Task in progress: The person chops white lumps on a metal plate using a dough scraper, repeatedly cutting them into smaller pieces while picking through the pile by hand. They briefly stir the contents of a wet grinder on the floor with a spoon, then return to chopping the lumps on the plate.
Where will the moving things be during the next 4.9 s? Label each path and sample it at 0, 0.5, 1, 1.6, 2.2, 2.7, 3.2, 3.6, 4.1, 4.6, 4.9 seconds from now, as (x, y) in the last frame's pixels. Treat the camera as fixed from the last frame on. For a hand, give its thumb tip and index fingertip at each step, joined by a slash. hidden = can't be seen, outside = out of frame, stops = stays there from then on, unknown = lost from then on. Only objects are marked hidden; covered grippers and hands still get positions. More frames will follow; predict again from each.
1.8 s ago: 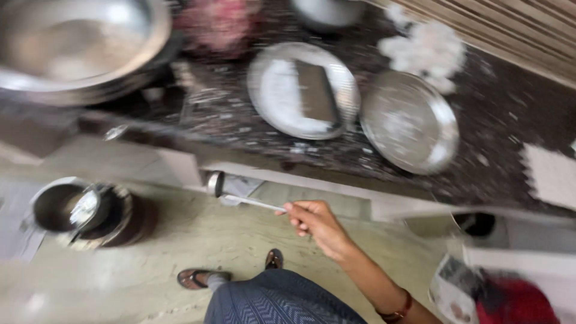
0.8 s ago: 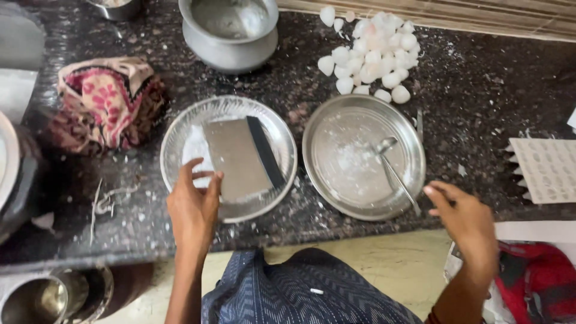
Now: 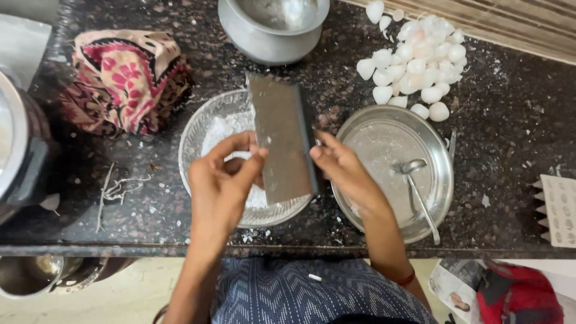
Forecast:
steel dough scraper with black handle: (283, 138) (353, 119) (308, 130) (255, 115) (254, 121) (237, 116) (228, 112) (259, 80) (232, 100) (231, 123) (247, 90)
white lump: hidden (234, 181) (252, 163) (247, 164) (249, 159) (249, 159) (248, 157) (246, 161) stops
left hand: (262, 153)/(259, 137) (241, 189)/(230, 162) (249, 173)/(256, 153) (246, 171)/(238, 160) (248, 166)/(239, 151) (248, 165)/(243, 153) (246, 164)/(240, 154) (243, 168)/(237, 158) (243, 171)/(237, 159) (245, 169)/(237, 154) (242, 171)/(238, 159)
right hand: (315, 146)/(310, 131) (360, 123)/(368, 95) (323, 139)/(340, 100) (286, 126)/(300, 75) (283, 131)/(297, 82) (272, 123)/(284, 84) (288, 107)/(309, 64) (284, 102)/(302, 55) (272, 115)/(285, 69) (261, 132)/(270, 88) (299, 104)/(325, 56)

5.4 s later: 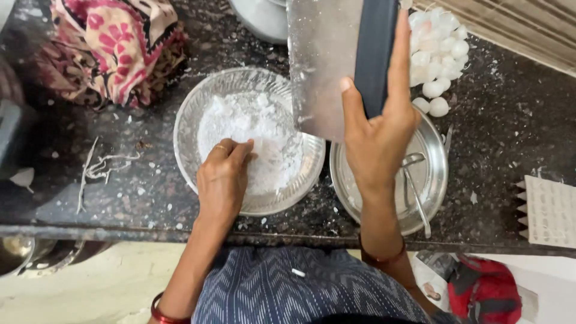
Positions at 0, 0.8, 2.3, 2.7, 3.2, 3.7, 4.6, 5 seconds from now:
steel dough scraper with black handle: (340, 61) (265, 105) (280, 97) (325, 102) (347, 109) (342, 115) (365, 96) (299, 100)
left hand: (247, 155)/(249, 149) (247, 155)/(249, 145) (243, 152)/(243, 146) (243, 154)/(245, 142) (264, 150)/(264, 137) (252, 145)/(249, 142) (263, 146)/(257, 133) (251, 147)/(246, 136)
right hand: (342, 87)/(384, 32) (291, 112)/(310, 69) (293, 110)/(322, 65) (338, 110)/(364, 78) (361, 117)/(386, 88) (355, 124)/(381, 91) (370, 127)/(407, 92) (316, 126)/(335, 104)

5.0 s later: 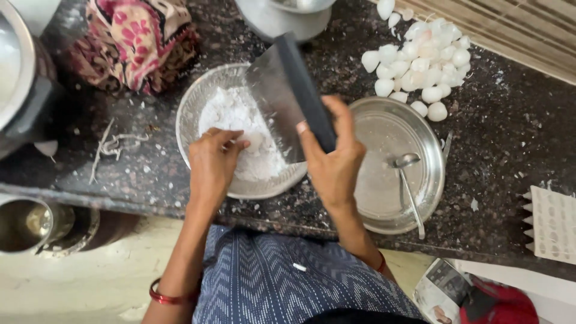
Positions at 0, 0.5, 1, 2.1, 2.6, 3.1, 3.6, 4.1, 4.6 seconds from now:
steel dough scraper with black handle: (288, 99) (241, 115) (240, 76) (278, 80) (300, 91) (270, 103) (278, 103) (269, 73) (241, 76)
white lump: (254, 140) (231, 144) (231, 143) (239, 145) (245, 147) (240, 145) (237, 145) stops
left hand: (245, 143)/(241, 133) (231, 150)/(225, 137) (226, 149)/(222, 137) (238, 155)/(229, 140) (237, 152)/(234, 141) (239, 152)/(232, 135) (227, 148)/(235, 136) (227, 152)/(232, 141) (222, 152)/(227, 138)
right hand: (305, 124)/(322, 103) (264, 142)/(275, 113) (257, 101)/(272, 40) (284, 105)/(314, 46) (301, 113)/(342, 58) (274, 120)/(305, 65) (281, 122)/(311, 66) (268, 101)/(290, 54) (279, 97)/(306, 54)

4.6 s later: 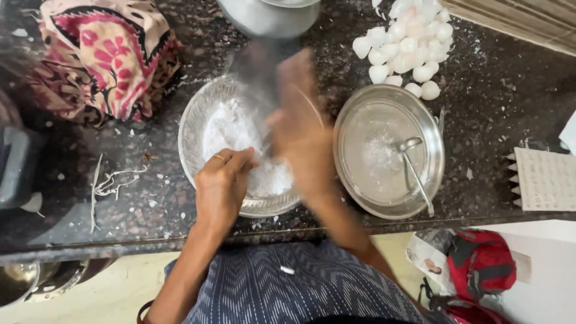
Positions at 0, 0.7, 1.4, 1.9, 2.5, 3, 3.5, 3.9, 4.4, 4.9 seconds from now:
steel dough scraper with black handle: (268, 86) (281, 87) (356, 92) (324, 106) (327, 110) (291, 108) (283, 110) (317, 122) (331, 98) (316, 97)
white lump: (258, 156) (256, 152) (263, 149) (265, 150) (273, 159) (261, 160) (264, 158) (271, 154) (284, 154) (282, 156)
left hand: (246, 162)/(250, 148) (246, 161)/(250, 152) (265, 157)/(254, 145) (270, 156)/(253, 146) (269, 162)/(264, 149) (257, 167)/(255, 157) (264, 168)/(256, 152) (273, 166)/(267, 146) (286, 165)/(274, 149) (284, 165)/(272, 150)
right hand: (306, 102)/(339, 57) (296, 106)/(325, 58) (354, 108)/(407, 64) (327, 122)/(372, 74) (327, 125)/(372, 77) (300, 127)/(330, 75) (292, 128)/(318, 79) (320, 137)/(354, 90) (333, 121)/(376, 78) (325, 119)/(363, 79)

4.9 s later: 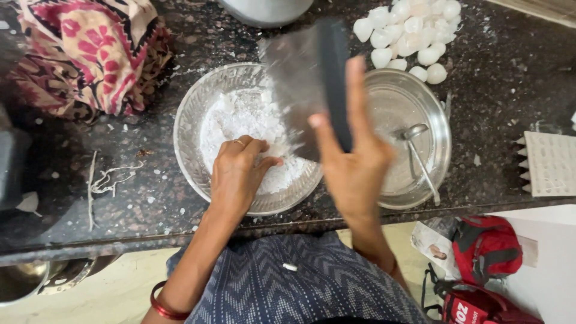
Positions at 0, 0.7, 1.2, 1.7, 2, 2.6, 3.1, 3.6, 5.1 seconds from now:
steel dough scraper with black handle: (306, 90) (334, 79) (344, 67) (317, 81) (317, 88) (340, 95) (279, 114) (293, 81) (307, 75)
white lump: (275, 151) (274, 149) (274, 150) (274, 151) (274, 153) (268, 152) (264, 152) stops
left hand: (278, 161)/(264, 145) (277, 161)/(264, 145) (276, 161)/(263, 146) (275, 162)/(263, 147) (275, 162)/(265, 147) (274, 165)/(261, 137) (257, 164)/(256, 140) (244, 159)/(253, 150) (239, 163)/(248, 151)
right hand: (317, 113)/(357, 69) (334, 104)/(378, 68) (334, 104)/(379, 76) (315, 111)/(347, 71) (322, 107)/(356, 63) (349, 115)/(369, 100) (290, 135)/(307, 83) (300, 118)/(335, 45) (294, 115)/(324, 58)

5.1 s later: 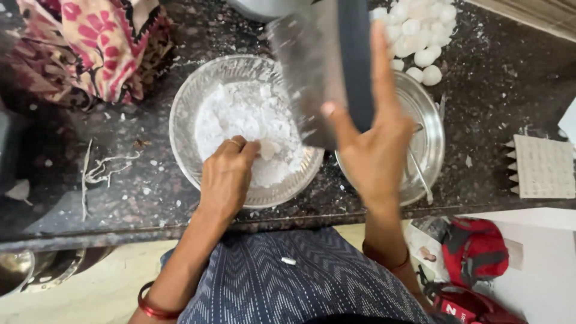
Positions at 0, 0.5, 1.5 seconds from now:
steel dough scraper with black handle: (321, 72) (301, 85) (319, 101)
white lump: (267, 148) (269, 153) (280, 147)
left hand: (246, 159)/(255, 147) (252, 159)/(256, 148) (283, 163)/(276, 138)
right hand: (305, 111)/(339, 56) (310, 107)/(341, 46) (320, 126)/(358, 66)

